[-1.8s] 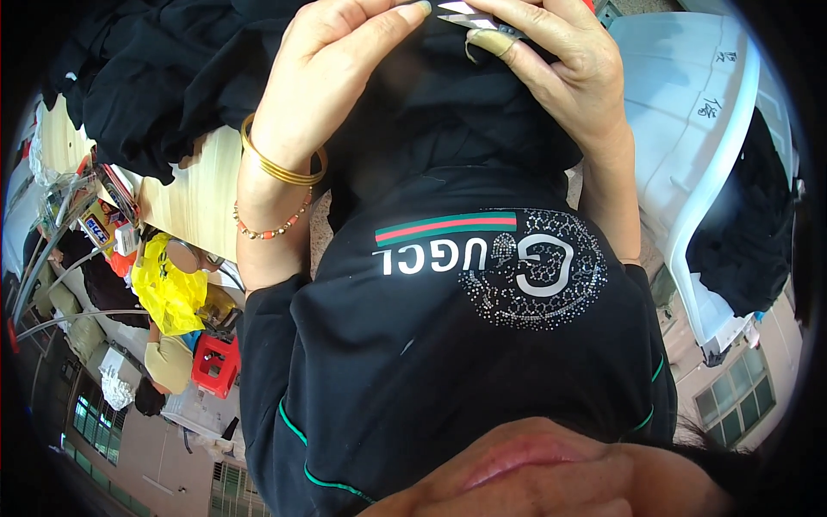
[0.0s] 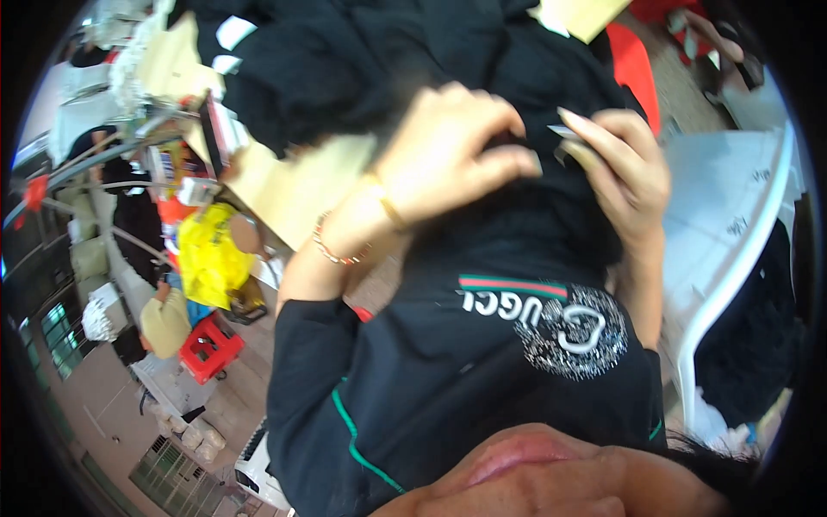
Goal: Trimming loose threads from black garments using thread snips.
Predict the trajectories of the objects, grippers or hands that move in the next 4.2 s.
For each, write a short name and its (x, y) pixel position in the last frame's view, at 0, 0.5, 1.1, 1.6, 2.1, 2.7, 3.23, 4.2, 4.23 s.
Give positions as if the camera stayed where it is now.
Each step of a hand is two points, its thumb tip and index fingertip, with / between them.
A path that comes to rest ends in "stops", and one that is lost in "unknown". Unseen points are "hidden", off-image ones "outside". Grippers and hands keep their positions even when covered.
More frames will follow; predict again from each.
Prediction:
metal thread snips: (578, 137) (709, 187) (689, 186) (675, 186) (636, 201) (605, 200) (590, 172) (602, 162) (614, 159)
black garment: (452, 90) (467, 39) outside stops
black buttoned garment: hidden (534, 140) (552, 158) (512, 149) (522, 159) (489, 157) (484, 162) (491, 163) (493, 162)
right hand: (572, 150)/(570, 114) (689, 171)/(707, 150) (687, 178)/(700, 158) (667, 183)/(676, 160) (619, 201)/(623, 167) (589, 211)/(587, 172) (582, 186)/(587, 147) (600, 173)/(610, 139) (611, 170)/(621, 138)

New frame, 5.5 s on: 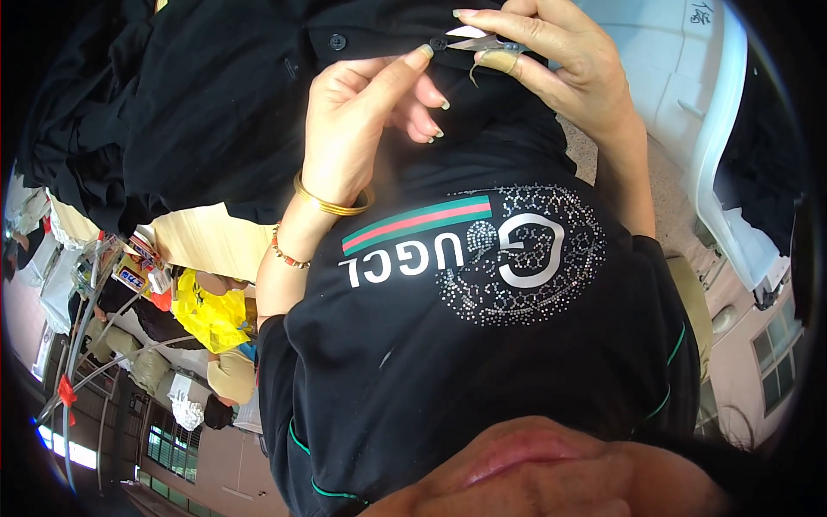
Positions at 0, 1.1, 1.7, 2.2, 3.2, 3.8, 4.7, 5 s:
metal thread snips: (488, 43) (486, 53) (480, 58) (477, 58) (477, 54) (602, 30) (589, 36) (596, 51)
black buttoned garment: (310, 97) (304, 104) (304, 109) (304, 110) (303, 110) (328, 67) (333, 79) (322, 74)
left hand: (411, 52)/(435, 81) (418, 69)/(439, 80) (417, 71)/(435, 82) (418, 69)/(439, 80) (418, 69)/(436, 81) (431, 110)/(435, 88) (473, 65)/(487, 66) (462, 29)/(468, 4)
right hand: (487, 59)/(465, 12) (493, 73)/(468, 22) (491, 76)/(465, 25) (485, 75)/(458, 24) (483, 70)/(458, 24) (571, 29)/outside (565, 50)/outside (565, 66)/(574, 5)

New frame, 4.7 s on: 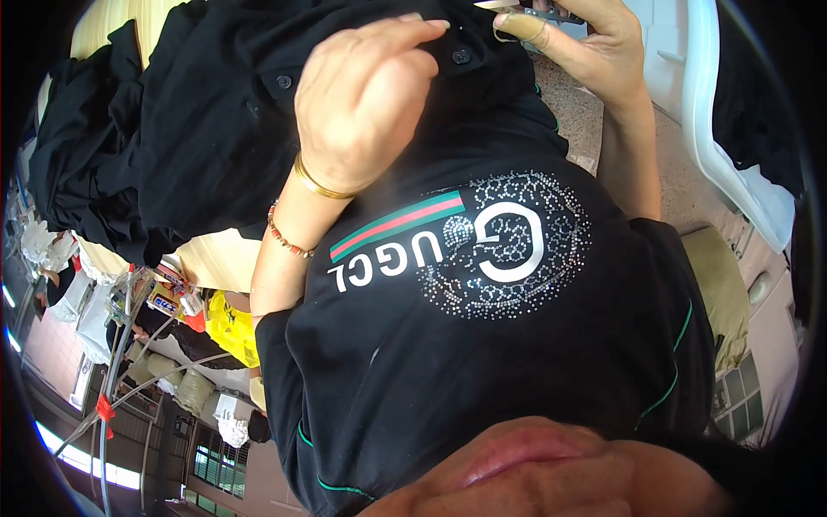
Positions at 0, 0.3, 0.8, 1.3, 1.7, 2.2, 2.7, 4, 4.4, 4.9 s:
metal thread snips: (519, 5) (527, 18) (489, 28) (489, 17) outside (423, 22) (399, 20) (322, 44) (320, 16) outside
black buttoned garment: (291, 110) (282, 108) (278, 107) (274, 113) (326, 113) (322, 119) (323, 129) (259, 195) (217, 155) (182, 116)
left hand: (418, 66)/(425, 65) (395, 36)/(394, 11) (381, 27)/(382, 0) (376, 21)/outside (340, 54)/(365, 22) (318, 53)/(332, 25) (324, 50)/(340, 24) (225, 113)/(221, 81) (278, 66)/(262, 19) (47, 220)/(39, 202)
right hand: (501, 27)/outside (504, 43)/outside (470, 58)/outside (454, 46)/outside outside (420, 45)/(375, 0) (396, 34)/outside (322, 56)/(282, 28) (338, 28)/(292, 12) outside

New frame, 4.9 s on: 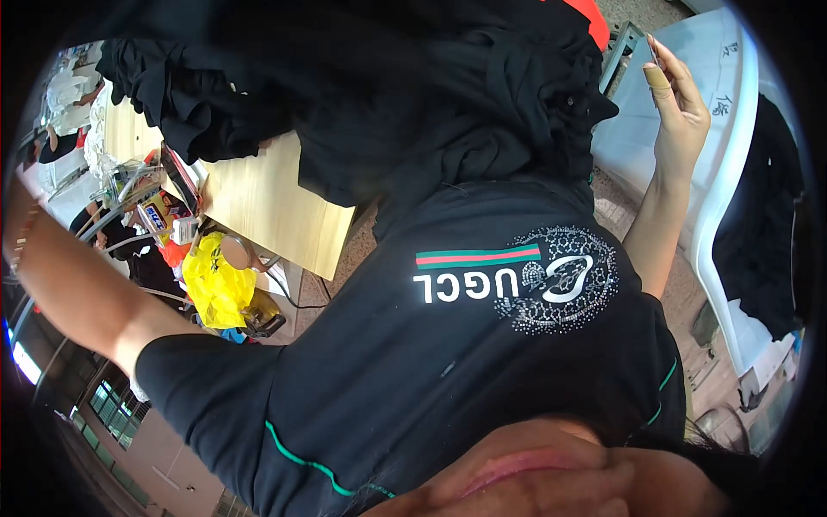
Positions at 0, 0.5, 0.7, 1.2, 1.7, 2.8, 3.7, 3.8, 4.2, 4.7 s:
metal thread snips: (656, 58) (621, 67) (650, 94) (593, 106) (722, 140) (636, 16) (547, 70) stops
black buttoned garment: (271, 58) (216, 56) (239, 52) stops
black buttoned garment: (465, 116) (465, 116) (465, 116) (498, 100) (542, 98) (492, 97) (460, 117) (460, 117) (460, 118) (469, 118)
left hand: (89, 69)/(94, 44) (129, 7)/outside (506, 36)/(506, 20) (450, 45)/(471, 34) (521, 87)/(559, 59) (507, 66)/(517, 49) (502, 83)/(506, 58) unknown
right hand: (644, 67)/(651, 42) (611, 70)/(612, 44) (625, 81)/(628, 60) (568, 109)/(576, 93) (711, 168)/(698, 143) (602, 8)/outside (542, 86)/(541, 45) stops

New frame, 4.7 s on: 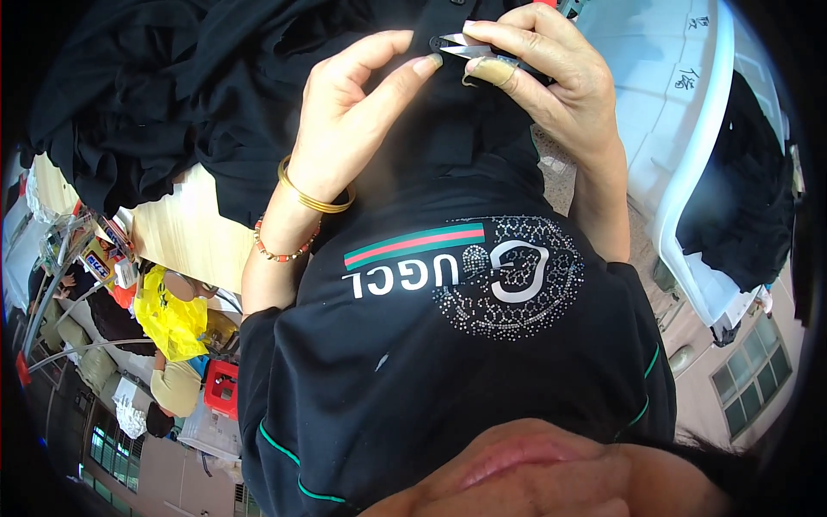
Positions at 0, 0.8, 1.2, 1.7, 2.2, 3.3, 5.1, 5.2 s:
metal thread snips: (483, 52) (470, 102) (514, 58) (503, 58) (502, 61) (496, 60) (561, 61) (567, 62)
black buttoned garment: (394, 110) (395, 113) (414, 107) (413, 112) (413, 113) (413, 117) (432, 95) (435, 93)
left hand: (428, 67)/(437, 43) (420, 50)/(439, 44) (432, 61)/(448, 45) (433, 72)/(442, 43) (433, 73)/(444, 44) (433, 72)/(447, 44) (457, 56)/(484, 30) (454, 44)/(475, 27)
right hand: (478, 69)/(473, 22) (469, 113)/(452, 83) (504, 73)/(496, 38) (495, 72)/(490, 31) (491, 74)/(486, 33) (485, 73)/(483, 26) (531, 63)/(540, 22) (536, 63)/(548, 22)

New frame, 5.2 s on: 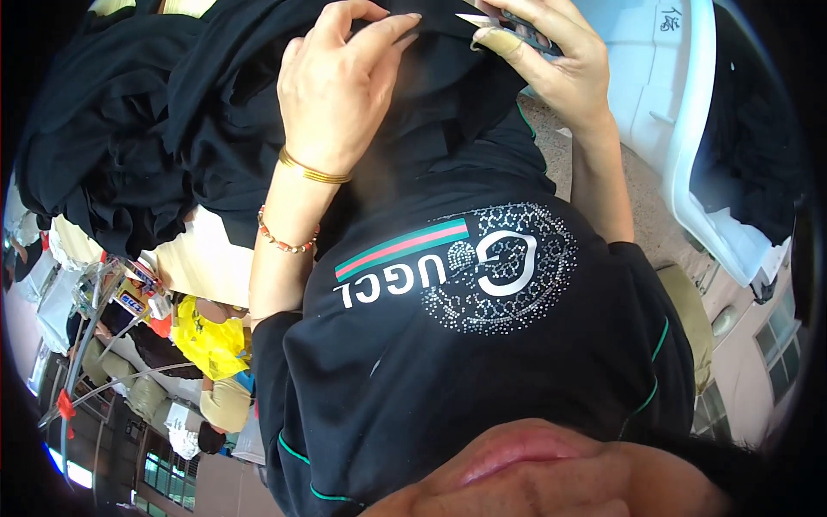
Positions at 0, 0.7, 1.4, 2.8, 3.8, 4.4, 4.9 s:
metal thread snips: (512, 28) (474, 30) outside outside (467, 32) (584, 2) (581, 19)
black buttoned garment: (388, 97) (396, 107) (397, 111) (400, 110) (265, 76) (60, 115) (81, 122)
left hand: (399, 42)/(414, 20) (407, 42)/(425, 19) (363, 71)/(384, 39) (387, 81)/(402, 57) (413, 107)/(411, 80) unknown
right hand: (480, 39)/outside (467, 48)/outside (509, 5)/outside outside (458, 54)/(435, 15) (568, 7)/outside (538, 4)/outside

